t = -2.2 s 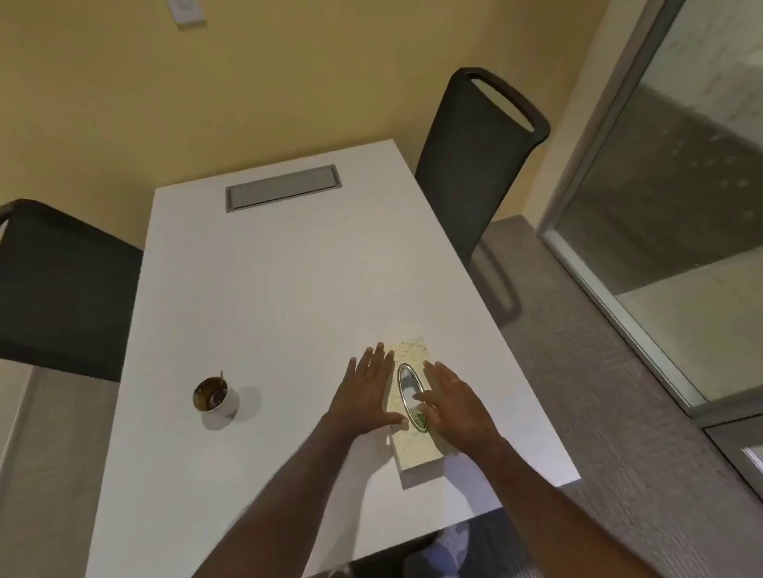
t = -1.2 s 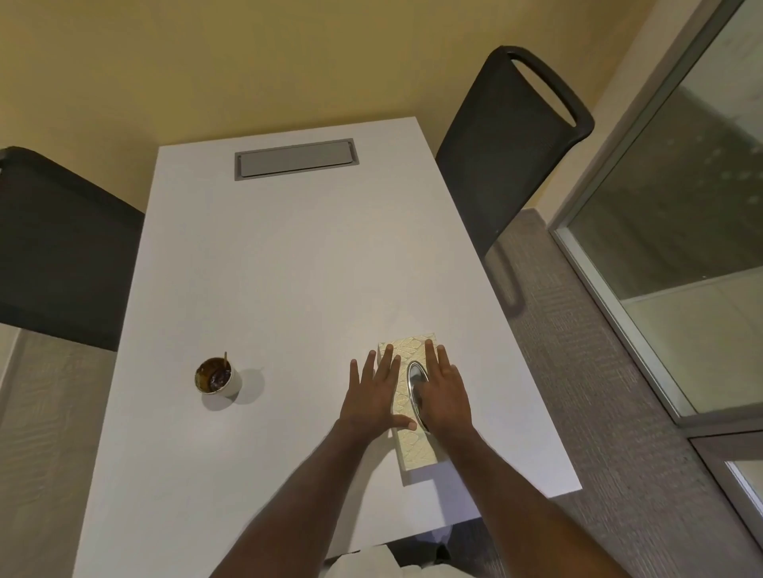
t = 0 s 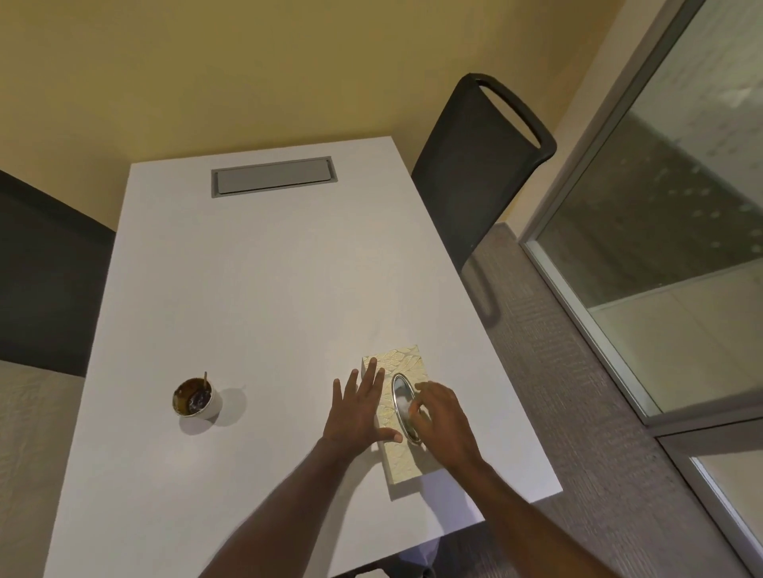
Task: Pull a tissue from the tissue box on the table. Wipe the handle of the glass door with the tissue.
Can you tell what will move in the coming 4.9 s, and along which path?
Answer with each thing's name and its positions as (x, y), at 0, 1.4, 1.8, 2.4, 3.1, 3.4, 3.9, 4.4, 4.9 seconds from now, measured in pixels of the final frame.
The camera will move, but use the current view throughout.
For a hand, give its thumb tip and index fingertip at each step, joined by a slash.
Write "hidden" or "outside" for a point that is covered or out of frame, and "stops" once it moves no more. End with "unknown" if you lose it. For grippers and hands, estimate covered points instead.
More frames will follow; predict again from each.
white paper tissue: (407, 408) (439, 382) (570, 424) outside outside outside outside outside outside
left hand: (409, 432)/(380, 375) (434, 360)/(431, 372) (571, 397)/(566, 400) outside outside outside outside outside outside
right hand: (412, 406)/(413, 402) (475, 384)/(471, 388) (604, 423)/(593, 433) outside outside outside outside outside outside

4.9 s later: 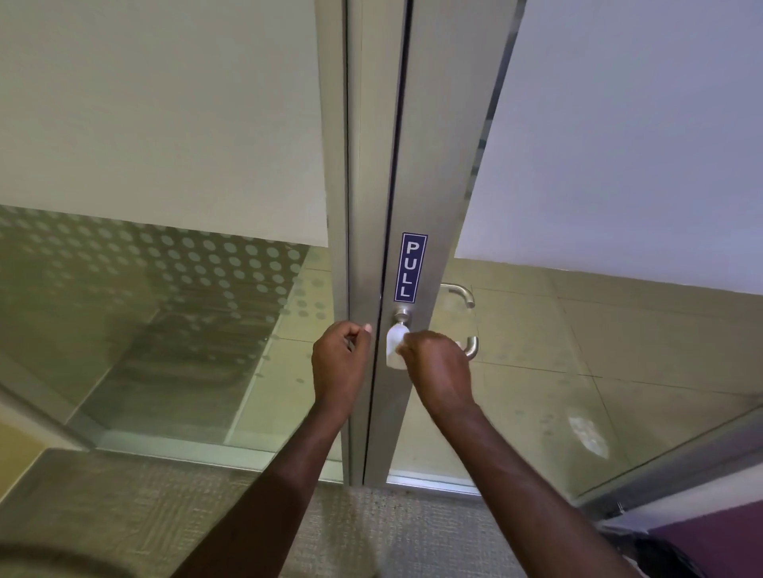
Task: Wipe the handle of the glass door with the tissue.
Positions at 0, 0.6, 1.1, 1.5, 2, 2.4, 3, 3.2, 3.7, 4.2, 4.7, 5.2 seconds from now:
white paper tissue: (397, 344) (392, 340) (391, 338) (388, 341) (390, 338) (394, 331) (400, 341) (428, 356) (465, 351) (455, 372) (455, 379) (451, 372)
left hand: (366, 327)/(365, 345) (365, 323)/(364, 341) (360, 320)/(358, 335) (367, 320)/(366, 336) (363, 327)/(371, 310) (376, 352)/(360, 308) (389, 352)/(371, 310) (393, 351)/(377, 308) (386, 353)/(376, 312) (382, 350)/(377, 313) (420, 358)/(423, 365) (437, 371)/(431, 366)
right hand: (421, 364)/(412, 356) (416, 363)/(410, 359) (401, 345)/(411, 344) (402, 321)/(409, 336) (398, 326)/(406, 341) (402, 339)/(407, 350) (413, 360)/(419, 352) (450, 362)/(439, 343) (488, 359)/(468, 335) (452, 369)/(446, 351) (454, 378)/(451, 351) (451, 367)/(448, 349)

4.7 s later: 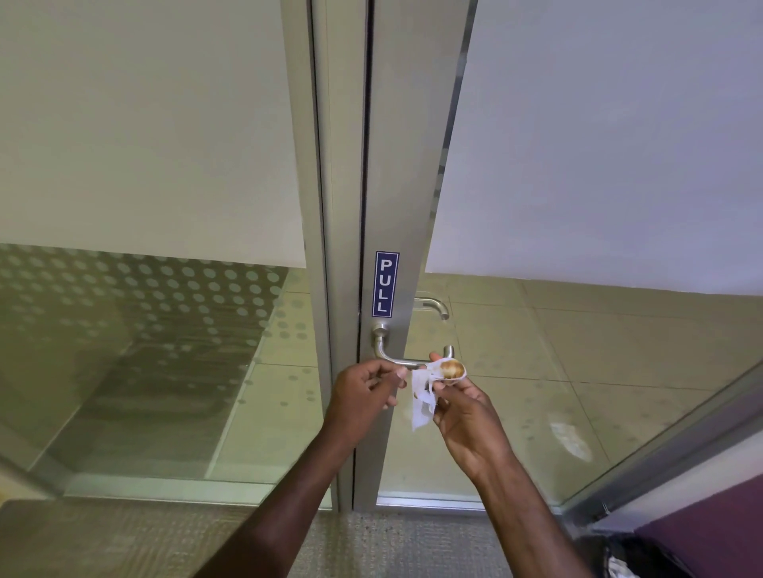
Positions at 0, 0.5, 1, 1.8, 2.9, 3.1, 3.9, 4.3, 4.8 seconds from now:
white paper tissue: (433, 386) (429, 380) (416, 358) (406, 367) (375, 353) (374, 359) (364, 347) (370, 353) (376, 350)
left hand: (399, 368)/(402, 375) (416, 380)/(410, 375) (405, 361)/(404, 369) (402, 360)/(401, 377) (355, 375)/(334, 336) stops
right hand: (431, 385)/(428, 360) (428, 375)/(424, 358) (433, 359)/(431, 356) (417, 375)/(414, 362) (387, 361)/(393, 369) (381, 349)/(395, 346) (376, 335)/(383, 355) (378, 347)/(396, 353) (387, 360)/(389, 367)

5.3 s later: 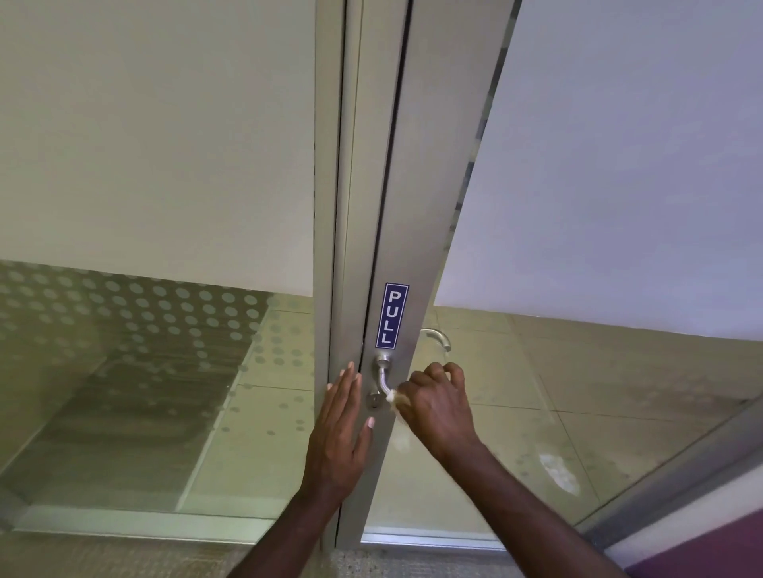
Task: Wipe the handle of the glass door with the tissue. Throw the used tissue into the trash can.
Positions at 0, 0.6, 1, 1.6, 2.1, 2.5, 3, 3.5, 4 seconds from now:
white paper tissue: (393, 397) (448, 396) (439, 389) (406, 393) (366, 393) (373, 377) (398, 379) (421, 389) (544, 429)
left hand: (368, 415)/(355, 374) (375, 414)/(364, 374) (367, 421)/(356, 380) (351, 419)/(338, 378) (335, 417)/(321, 378) (337, 405)/(326, 365) (379, 381)/(388, 368) (409, 377)/(410, 381) (529, 419)/(534, 413)
right hand: (406, 404)/(410, 405) (462, 390)/(445, 385) (462, 382)/(443, 377) (394, 409)/(392, 400) (360, 399)/(352, 392) (368, 383)/(358, 374) (392, 374)/(396, 374) (423, 380)/(419, 374) (548, 432)/(555, 412)

